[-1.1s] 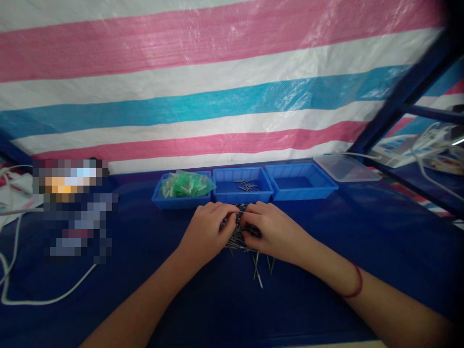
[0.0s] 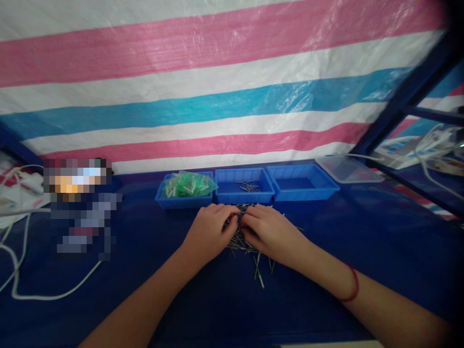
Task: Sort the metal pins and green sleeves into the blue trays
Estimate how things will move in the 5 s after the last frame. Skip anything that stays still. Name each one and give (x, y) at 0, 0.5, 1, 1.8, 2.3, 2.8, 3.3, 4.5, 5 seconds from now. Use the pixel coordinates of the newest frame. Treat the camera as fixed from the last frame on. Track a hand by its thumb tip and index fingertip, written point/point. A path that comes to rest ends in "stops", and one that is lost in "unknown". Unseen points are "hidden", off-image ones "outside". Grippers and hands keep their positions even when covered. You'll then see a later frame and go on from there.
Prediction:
metal pin: hidden hidden hidden hidden hidden hidden (237, 211) (251, 186) hidden
left hand: (235, 219)/(240, 215) (246, 220)/(246, 217) (245, 219)/(246, 221) (229, 225)/(235, 225) (240, 246)/(240, 244) (241, 232)/(242, 236) (236, 209)/(237, 206) (228, 216)/(236, 215) (229, 224)/(227, 226)
right hand: (245, 228)/(245, 230) (244, 209)/(245, 214) (243, 210)/(241, 213) (260, 189)/(257, 187) (251, 205)/(245, 207) (247, 215)/(243, 219) (240, 220)/(237, 220) (254, 191)/(255, 185) (249, 207)/(246, 209)

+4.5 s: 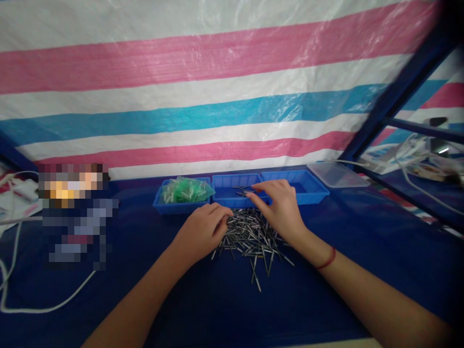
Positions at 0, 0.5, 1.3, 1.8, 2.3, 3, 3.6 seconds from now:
metal pin: hidden hidden (236, 212) (238, 215) (253, 191) hidden hidden
left hand: (226, 222)/(234, 220) (227, 230)/(224, 232) (233, 214)/(234, 214) (234, 216)/(238, 216) (230, 236)/(229, 236) (236, 220)/(235, 216) (232, 215)/(233, 213)
right hand: (250, 197)/(251, 191) (246, 212)/(243, 215) (238, 218)/(237, 222) (244, 215)/(249, 221) (255, 194)/(257, 188) (239, 223)/(237, 226) (241, 215)/(241, 216)

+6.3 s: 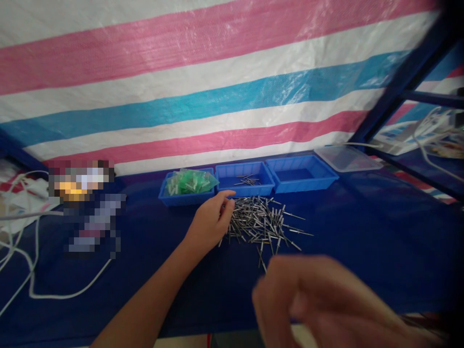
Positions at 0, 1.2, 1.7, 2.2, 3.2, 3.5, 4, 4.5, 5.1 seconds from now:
metal pin: hidden hidden (240, 196) (238, 197) (246, 177) hidden hidden hidden hidden
left hand: (233, 203)/(236, 195) (228, 198)/(235, 194) (241, 208)/(239, 196) (236, 202)/(237, 199) (235, 204)/(238, 194) (233, 213)/(233, 215) (227, 213)/(228, 214) stops

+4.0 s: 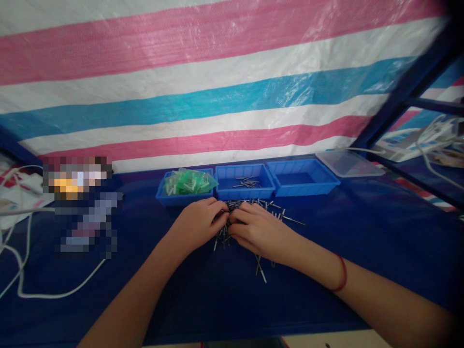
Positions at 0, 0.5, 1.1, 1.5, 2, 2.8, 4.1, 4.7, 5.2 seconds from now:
metal pin: hidden hidden hidden hidden (238, 201) (243, 182) hidden hidden hidden
left hand: (226, 216)/(227, 217) (225, 216)/(226, 218) (226, 215)/(227, 217) (236, 216)/(240, 214) (239, 208)/(241, 206) (230, 203)/(231, 197) (233, 210)/(237, 213) (236, 208)/(236, 196) (241, 210)/(238, 202)
right hand: (232, 235)/(235, 236) (232, 236)/(234, 237) (237, 227)/(238, 226) (243, 211)/(243, 213) (243, 204)/(242, 205) (250, 189)/(245, 188) (244, 206)/(242, 212) (245, 205)/(238, 206) (248, 205)/(240, 201)

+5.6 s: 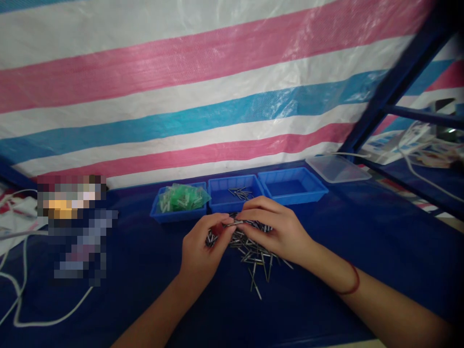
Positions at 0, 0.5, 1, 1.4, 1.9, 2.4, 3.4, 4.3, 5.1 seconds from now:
metal pin: (236, 222) (228, 189) hidden hidden hidden hidden hidden hidden hidden
metal pin: hidden hidden hidden hidden hidden (235, 223) (238, 222) (214, 199) (214, 199)
left hand: (229, 229)/(228, 220) (210, 212)/(207, 197) (218, 232)/(223, 227) (222, 230)/(223, 232) (227, 228)/(226, 231) (232, 227)/(234, 225) (236, 225)/(238, 224) (206, 239)/(208, 241) (211, 235)/(210, 238)
right hand: (243, 228)/(236, 224) (232, 196)/(232, 194) (246, 230)/(238, 233) (238, 233)/(236, 234) (238, 234)/(236, 236) (239, 225)/(236, 227) (240, 225)/(242, 225) (244, 224)/(241, 229) (242, 234)/(237, 237)

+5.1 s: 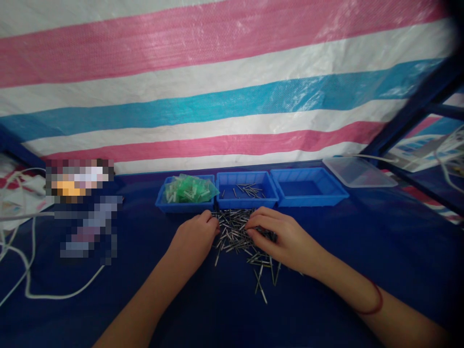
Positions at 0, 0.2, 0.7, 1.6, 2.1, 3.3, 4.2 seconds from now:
metal pin: hidden hidden hidden (247, 220) (242, 184) hidden hidden
left hand: (216, 229)/(215, 232) (216, 229)/(213, 232) (245, 220)/(245, 230) (242, 224)/(243, 222) (215, 203)/(216, 200) (206, 227)/(205, 231) (238, 224)/(239, 220)
right hand: (251, 232)/(245, 235) (250, 234)/(246, 237) (242, 239)/(241, 243) (251, 226)/(253, 224) (243, 190)/(245, 190) (248, 222)/(242, 226) (241, 220)/(239, 221)

